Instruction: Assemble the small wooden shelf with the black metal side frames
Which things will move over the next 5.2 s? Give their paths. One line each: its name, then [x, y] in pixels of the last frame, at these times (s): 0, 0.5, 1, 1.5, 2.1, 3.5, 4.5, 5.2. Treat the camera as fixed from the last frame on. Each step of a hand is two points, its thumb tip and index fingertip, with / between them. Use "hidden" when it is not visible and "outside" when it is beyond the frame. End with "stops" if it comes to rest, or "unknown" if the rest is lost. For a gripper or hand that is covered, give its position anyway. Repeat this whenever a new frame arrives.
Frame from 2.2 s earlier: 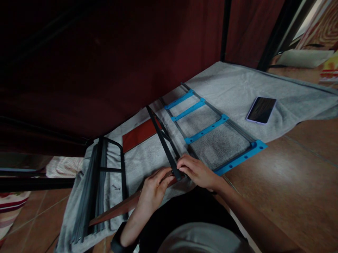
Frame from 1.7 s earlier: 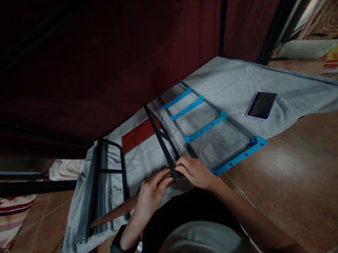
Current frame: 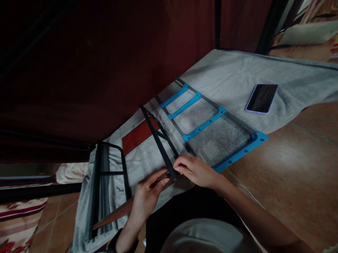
brown wooden shelf board: [130, 206] [130, 208] [130, 208] [131, 206] [130, 206] [127, 210] [131, 208] [139, 204]
black metal side frame: [161, 141] [162, 142] [161, 142] [159, 142] [159, 143] [152, 146] stops
left hand: [167, 178]/[169, 171] [166, 180]/[164, 174] [166, 181]/[160, 176] [168, 180]/[165, 172] [168, 180]/[169, 168] [168, 179]/[172, 161] [168, 180]/[167, 160] [168, 186]/[170, 180]
right hand: [176, 168]/[175, 172] [175, 170]/[174, 175] [174, 170]/[173, 174] [171, 170]/[175, 173] [174, 165]/[176, 173] [172, 170]/[179, 176] [174, 172]/[178, 174] [176, 172]/[183, 173]

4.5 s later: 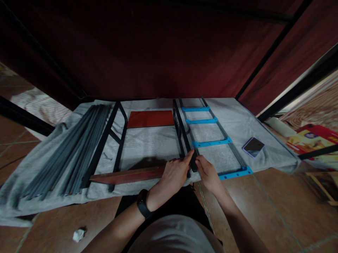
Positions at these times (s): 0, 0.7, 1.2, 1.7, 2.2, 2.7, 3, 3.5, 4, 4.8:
left hand: [186, 166]/[192, 151] [184, 171]/[188, 167] [184, 171]/[189, 167] [184, 169]/[188, 164] [184, 167]/[188, 164] [185, 167]/[187, 161] [185, 166]/[188, 151] [186, 165]/[194, 153] [185, 167]/[195, 154] [184, 169]/[197, 158]
right hand: [197, 162]/[195, 165] [196, 163]/[196, 167] [196, 164]/[196, 166] [197, 165]/[193, 165] [195, 161]/[195, 168] [196, 160]/[196, 167] [195, 170]/[191, 169] [190, 171]/[186, 170] [190, 168]/[188, 172] [189, 170]/[189, 173]

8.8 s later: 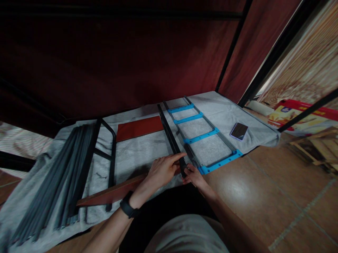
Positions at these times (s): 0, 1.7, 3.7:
brown wooden shelf board: [128, 188] [133, 188] [140, 189]
black metal side frame: [102, 155] [102, 155] [94, 163]
left hand: [177, 166]/[186, 154] [177, 169]/[180, 167] [64, 212]/[74, 215]

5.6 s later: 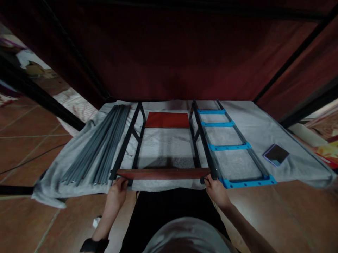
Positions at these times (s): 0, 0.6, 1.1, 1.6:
left hand: [128, 182]/[128, 182] [125, 183]/[127, 185] [124, 183]/[127, 184] [122, 173]/[123, 174]

